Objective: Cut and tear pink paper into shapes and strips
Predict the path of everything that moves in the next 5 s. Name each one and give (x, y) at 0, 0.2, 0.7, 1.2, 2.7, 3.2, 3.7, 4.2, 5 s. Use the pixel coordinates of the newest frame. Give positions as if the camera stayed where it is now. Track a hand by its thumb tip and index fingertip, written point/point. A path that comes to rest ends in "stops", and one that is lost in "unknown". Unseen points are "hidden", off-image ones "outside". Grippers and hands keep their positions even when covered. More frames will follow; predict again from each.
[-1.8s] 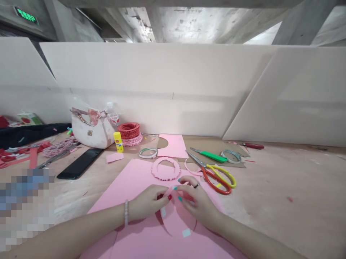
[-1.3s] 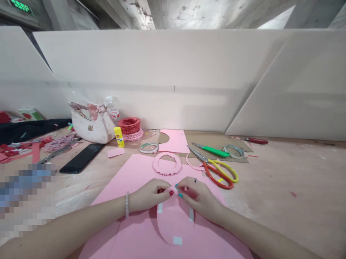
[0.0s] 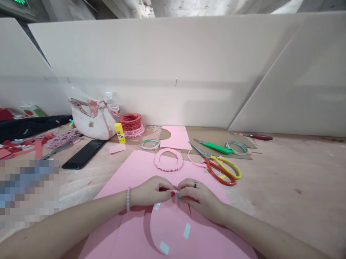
pink paper circle with tape tabs: (170, 224) (170, 225) (170, 226) (170, 226) (170, 226) (174, 217) (175, 220) (172, 221) (172, 213)
left hand: (176, 194)/(170, 203) (176, 193)/(171, 202) (175, 195)/(172, 204) (174, 196)/(171, 204) (171, 196)/(169, 204) (176, 190)/(173, 196) (176, 189)/(174, 197) (176, 192)/(178, 196) (171, 186)/(172, 187)
right hand: (181, 197)/(176, 200) (181, 197)/(176, 200) (182, 196)/(176, 201) (182, 196)/(176, 201) (184, 195)/(177, 201) (183, 189)/(180, 184) (182, 189)/(179, 183) (181, 193)/(178, 184) (180, 190)/(184, 197)

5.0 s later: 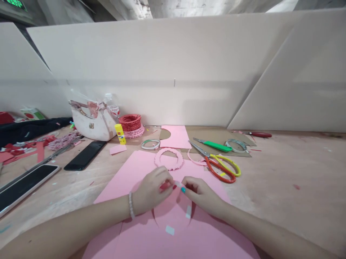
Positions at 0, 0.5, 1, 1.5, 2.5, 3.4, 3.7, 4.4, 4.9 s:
pink paper circle with tape tabs: (173, 211) (170, 214) (170, 215) (170, 215) (169, 216) (170, 218) (170, 220) (171, 229) (175, 190)
left hand: (171, 184)/(172, 186) (173, 192)/(175, 193) (173, 192)/(173, 194) (173, 192)/(174, 194) (172, 191)/(174, 194) (172, 196)/(176, 199) (171, 193)/(170, 199) (178, 195)/(177, 199) (175, 182)/(174, 160)
right hand: (180, 189)/(184, 195) (181, 193)/(181, 199) (180, 194)/(180, 202) (184, 195)/(180, 200) (183, 196)/(180, 202) (187, 199)/(178, 201) (184, 197)/(180, 203) (180, 201)/(181, 206) (185, 179)/(186, 182)

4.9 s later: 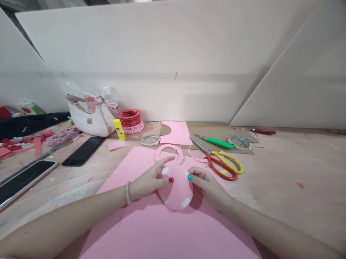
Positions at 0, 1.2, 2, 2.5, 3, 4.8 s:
left hand: (175, 180)/(175, 157) (177, 190)/(181, 203) stops
right hand: (186, 176)/(187, 179) (182, 195)/(179, 199) (183, 197)/(180, 201) (182, 196)/(180, 200) (181, 196)/(181, 201) (187, 176)/(187, 177)

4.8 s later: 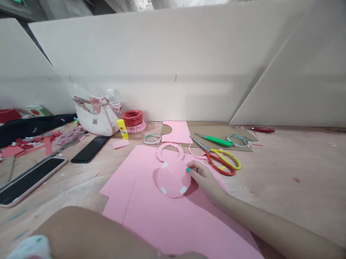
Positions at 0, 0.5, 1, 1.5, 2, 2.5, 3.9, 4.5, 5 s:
pink paper circle with tape tabs: (174, 178) (174, 183) (177, 175) (186, 155) (189, 168) (189, 172) (188, 171) (188, 172) (192, 170)
right hand: (187, 171)/(187, 172) (187, 172)/(187, 172) (191, 167)/(193, 168) (196, 162)/(199, 161) (190, 177)/(186, 179) (192, 181)/(189, 187) (193, 182)/(190, 188) (191, 180)/(191, 188) (187, 178)/(188, 181)

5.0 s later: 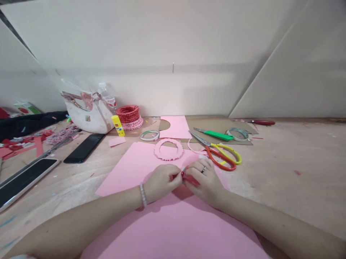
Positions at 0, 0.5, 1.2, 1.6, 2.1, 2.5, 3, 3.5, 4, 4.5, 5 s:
pink paper circle with tape tabs: (192, 167) (193, 175) (183, 197) (183, 201) (183, 195) (183, 203) (182, 207) (182, 204) (177, 197) (179, 188) (179, 196)
left hand: (179, 175)/(172, 182) (175, 173)/(173, 178) (175, 174)/(177, 180) (176, 177)/(179, 180) (181, 173)/(182, 175) (182, 178)/(180, 178) (182, 180)/(176, 185) (183, 176)/(179, 181) (177, 169)/(171, 177) (180, 171)/(181, 172) (179, 174)/(179, 176)
right hand: (187, 175)/(187, 178) (193, 166)/(191, 157) (184, 176)/(188, 182) (185, 177)/(187, 183) (185, 171)/(187, 178) (185, 177)/(186, 182) (186, 182)/(183, 187) (183, 178)/(187, 184) (185, 179)/(188, 183) (186, 170)/(187, 175) (189, 175)/(185, 179)

